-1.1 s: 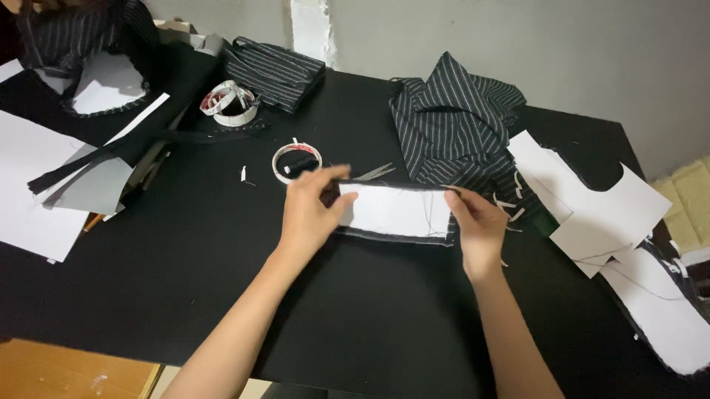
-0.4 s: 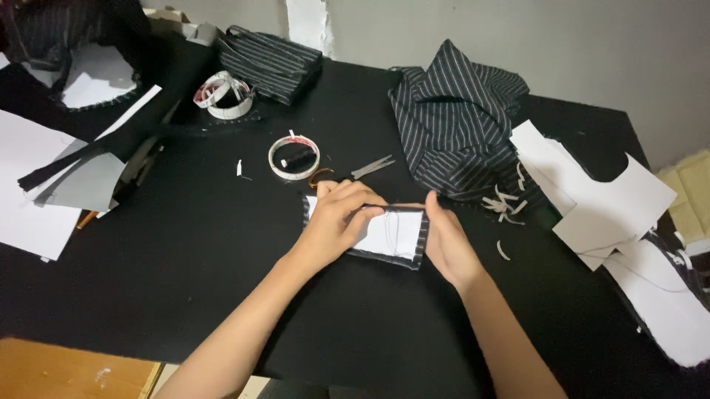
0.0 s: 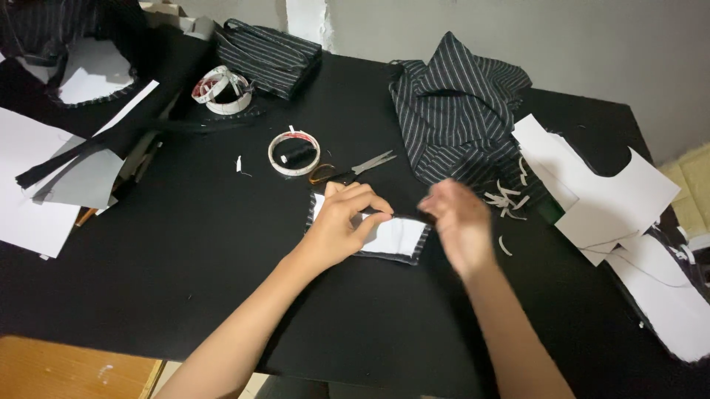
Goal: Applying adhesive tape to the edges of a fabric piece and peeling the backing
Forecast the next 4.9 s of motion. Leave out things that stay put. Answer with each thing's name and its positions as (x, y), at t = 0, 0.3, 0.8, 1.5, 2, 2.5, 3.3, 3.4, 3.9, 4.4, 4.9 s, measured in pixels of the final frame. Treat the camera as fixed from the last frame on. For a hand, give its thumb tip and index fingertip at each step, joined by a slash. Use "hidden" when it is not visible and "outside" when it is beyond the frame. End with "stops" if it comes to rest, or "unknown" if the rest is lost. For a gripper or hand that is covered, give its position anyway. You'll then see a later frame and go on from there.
pinstriped fabric piece with white backing: (369, 231) (359, 224) (364, 229) (369, 236) (366, 246) (373, 246) (373, 249) (371, 256) (357, 266) (361, 238) (317, 185)
sewing needle with black thread: (422, 207) (417, 208) (410, 210) (398, 212) (400, 231) (398, 226) (399, 230) hidden hidden hidden hidden
left hand: (389, 215)/(392, 215) (378, 207)/(382, 207) (380, 210)/(386, 210) (390, 220)/(391, 217) (393, 233)/(394, 236) (394, 231)/(394, 233) (393, 232)/(394, 230) (393, 234)/(392, 231) (383, 238)/(383, 236) (375, 210)/(373, 208) (325, 162)/(326, 165)
right hand: (452, 195)/(441, 190) (564, 176)/(562, 170) (490, 173)/(500, 157) (404, 207)/(402, 208) (405, 222)/(405, 226) (404, 224)/(404, 225) (408, 232)/(406, 197) (400, 240)/(398, 205) (396, 223)/(386, 210) (389, 218)/(385, 219) (542, 172)/(540, 170)

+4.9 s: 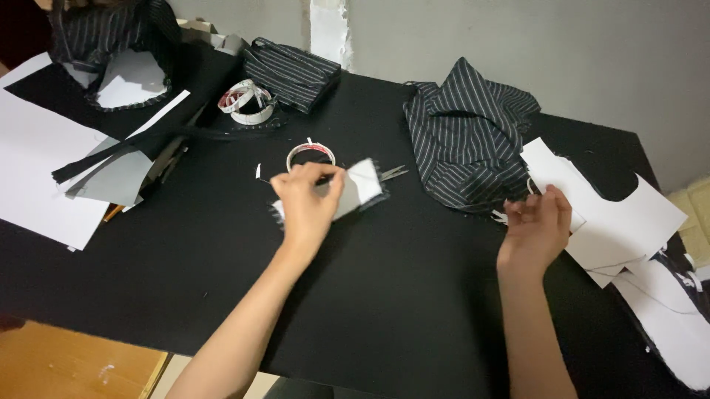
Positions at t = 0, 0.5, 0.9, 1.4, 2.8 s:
pinstriped fabric piece with white backing: (332, 195) (376, 234) (377, 233) (374, 222) (385, 218)
left hand: (341, 173)/(341, 176) (390, 215)/(390, 205) (395, 216)/(392, 208) (396, 216)/(400, 217) (397, 216)/(402, 216)
right hand: (549, 193)/(547, 192) (402, 224)/(401, 217) (406, 223)/(403, 220) (404, 228)/(398, 224) (424, 219)/(412, 224)

